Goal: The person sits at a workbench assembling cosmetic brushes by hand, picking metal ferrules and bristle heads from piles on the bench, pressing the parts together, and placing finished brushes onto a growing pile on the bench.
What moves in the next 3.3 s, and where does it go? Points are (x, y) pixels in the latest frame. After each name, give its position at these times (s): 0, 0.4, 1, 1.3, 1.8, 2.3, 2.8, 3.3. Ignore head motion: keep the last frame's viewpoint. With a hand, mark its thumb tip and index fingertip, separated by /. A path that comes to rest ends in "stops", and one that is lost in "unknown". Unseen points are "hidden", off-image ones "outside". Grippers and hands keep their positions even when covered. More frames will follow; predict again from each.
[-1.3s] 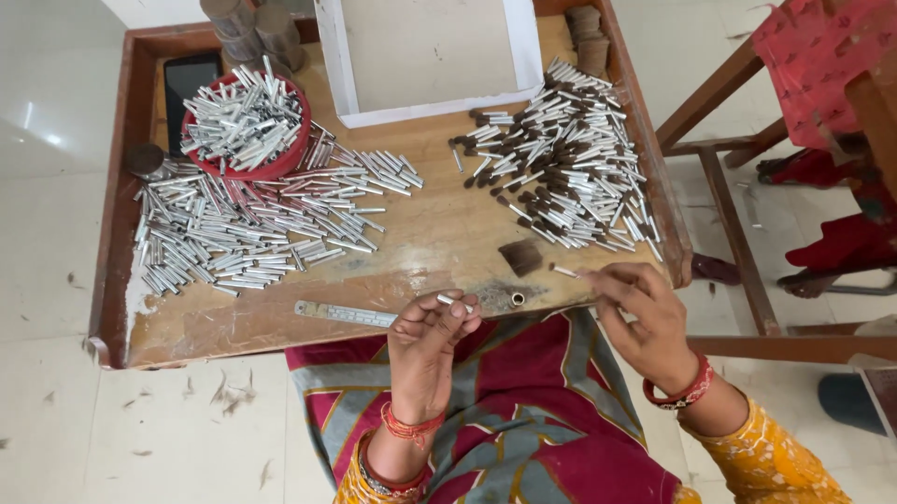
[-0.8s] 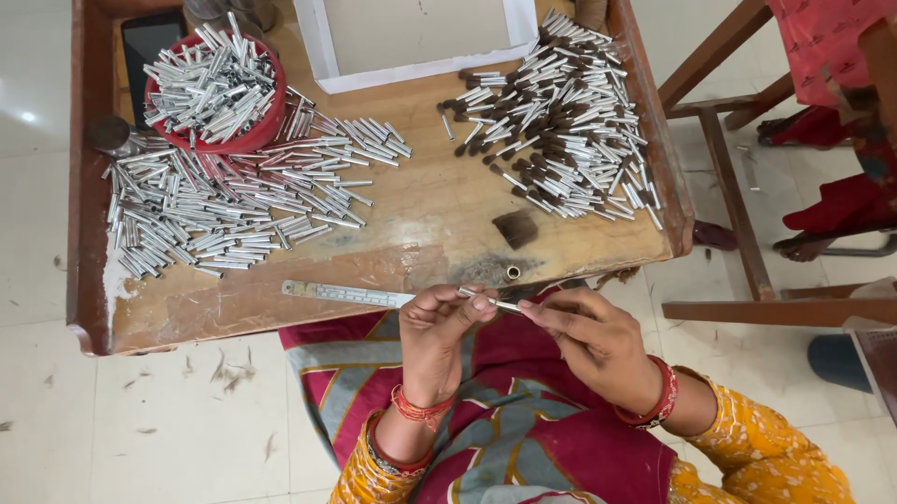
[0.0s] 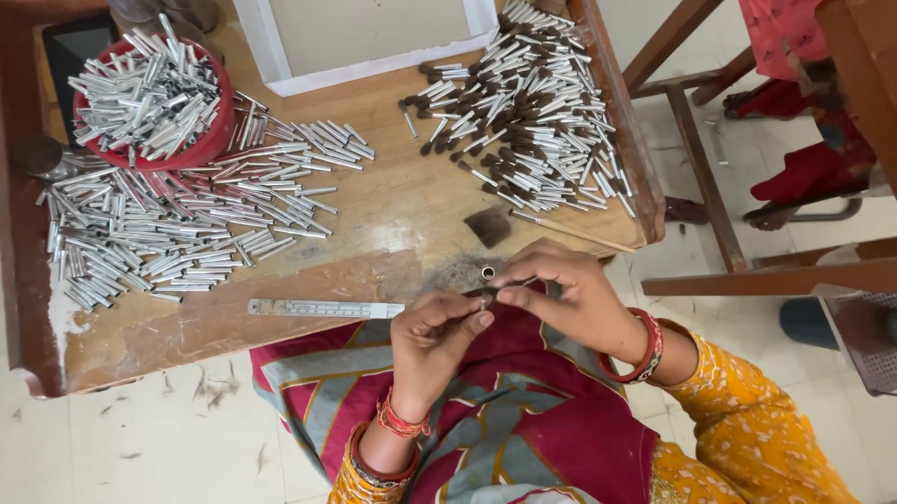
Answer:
metal ferrule with brown bristles: (485, 295) (491, 307) (487, 305) (481, 308) (420, 316) (419, 311) hidden hidden
left hand: (484, 318)/(478, 304) (495, 327)/(490, 316) (489, 329)/(471, 313) (486, 365)/(491, 350) (382, 331)/(367, 314) (378, 329)/(366, 308) (433, 238)/(424, 223) (504, 232)/(505, 217)
right hand: (508, 296)/(503, 282) (498, 306)/(500, 301) (493, 321)/(497, 312) (487, 327)/(491, 318) (447, 328)/(426, 315) (442, 329)/(418, 314) (549, 183)/(543, 164) (551, 258)/(528, 243)

